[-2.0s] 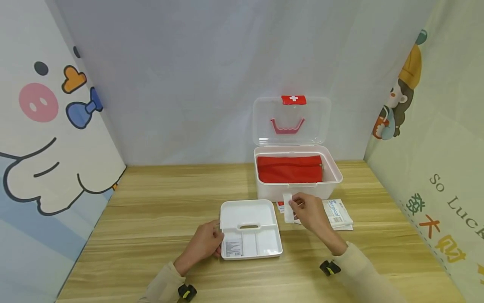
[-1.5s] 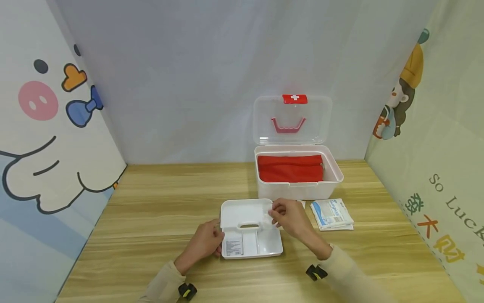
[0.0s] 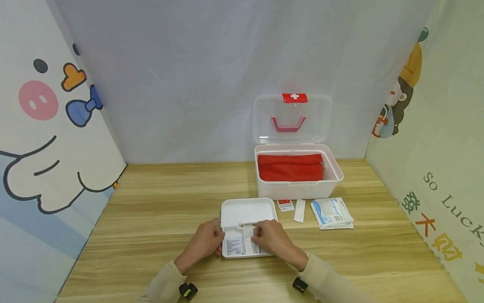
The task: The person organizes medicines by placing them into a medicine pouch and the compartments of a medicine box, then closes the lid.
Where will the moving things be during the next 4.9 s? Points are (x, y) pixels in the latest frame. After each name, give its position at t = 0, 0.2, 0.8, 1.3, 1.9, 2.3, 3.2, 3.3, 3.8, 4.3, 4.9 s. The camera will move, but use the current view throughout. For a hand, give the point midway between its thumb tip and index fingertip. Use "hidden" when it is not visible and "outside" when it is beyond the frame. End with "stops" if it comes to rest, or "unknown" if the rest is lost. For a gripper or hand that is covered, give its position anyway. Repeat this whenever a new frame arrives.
right hand: (251, 234) (251, 234) (264, 213) (279, 202) (278, 206) (278, 206) (279, 210) (279, 211) (276, 207) (279, 203) (282, 195)

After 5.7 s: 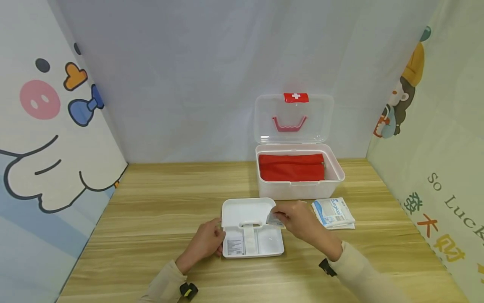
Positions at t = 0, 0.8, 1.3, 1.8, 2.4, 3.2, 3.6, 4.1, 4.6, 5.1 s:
small red and white wipe sachet: (275, 219) (266, 239) (269, 239) (268, 243) stops
right hand: (269, 211) (259, 230) (262, 229) (260, 234) (261, 235) (287, 208) (295, 213) (297, 217) stops

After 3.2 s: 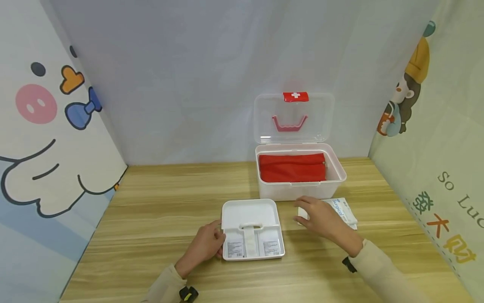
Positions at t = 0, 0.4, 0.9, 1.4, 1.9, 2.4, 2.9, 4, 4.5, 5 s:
white adhesive bandage strip: (302, 213) (302, 214) (301, 212) (302, 212) (300, 212) (295, 214) (291, 206) (256, 225) (251, 238) (250, 242)
right hand: (287, 209) (296, 215) (298, 218) (299, 218) (300, 217) (296, 207) (291, 198) (254, 210) (249, 224) (249, 228)

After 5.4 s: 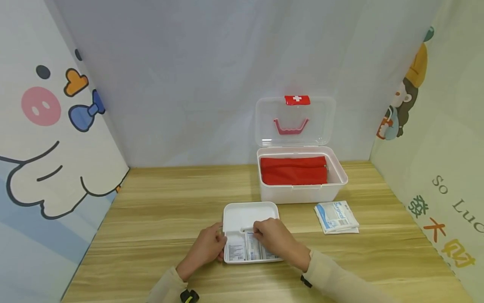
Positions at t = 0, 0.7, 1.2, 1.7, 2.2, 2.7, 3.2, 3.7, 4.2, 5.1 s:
blue and white dressing packet: (337, 216) (337, 216) (337, 216) (337, 216) (335, 219) (334, 218) (334, 218) (332, 218) (333, 214) (332, 200)
right hand: (252, 230) (253, 226) (273, 213) (310, 210) (325, 215) (323, 218) (321, 217) (321, 215) (323, 207) (326, 193)

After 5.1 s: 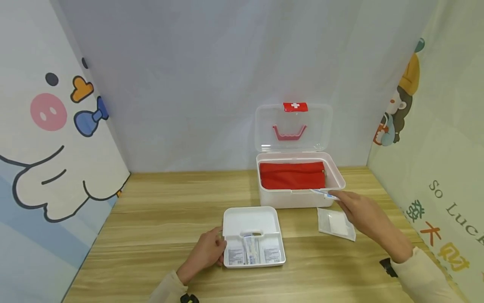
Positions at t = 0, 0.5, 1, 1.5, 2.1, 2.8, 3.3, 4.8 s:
blue and white dressing packet: (327, 194) (308, 190) (269, 199) (252, 212) (250, 218) stops
right hand: (324, 196) (309, 191) (273, 199) (253, 209) (246, 218) (244, 221) (243, 218) (320, 215)

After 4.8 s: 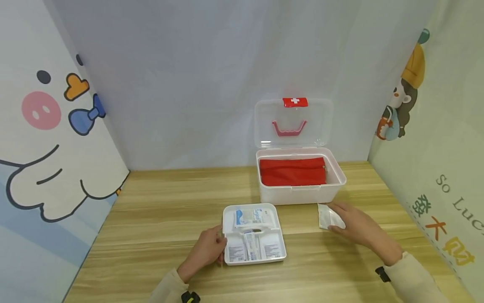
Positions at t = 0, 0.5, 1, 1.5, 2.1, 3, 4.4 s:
white gauze packet: (333, 219) (334, 219) (335, 217) (334, 216) (329, 210) (298, 191) (249, 215)
right hand: (320, 212) (323, 220) (322, 220) (323, 219) (328, 210) (301, 195) (249, 214)

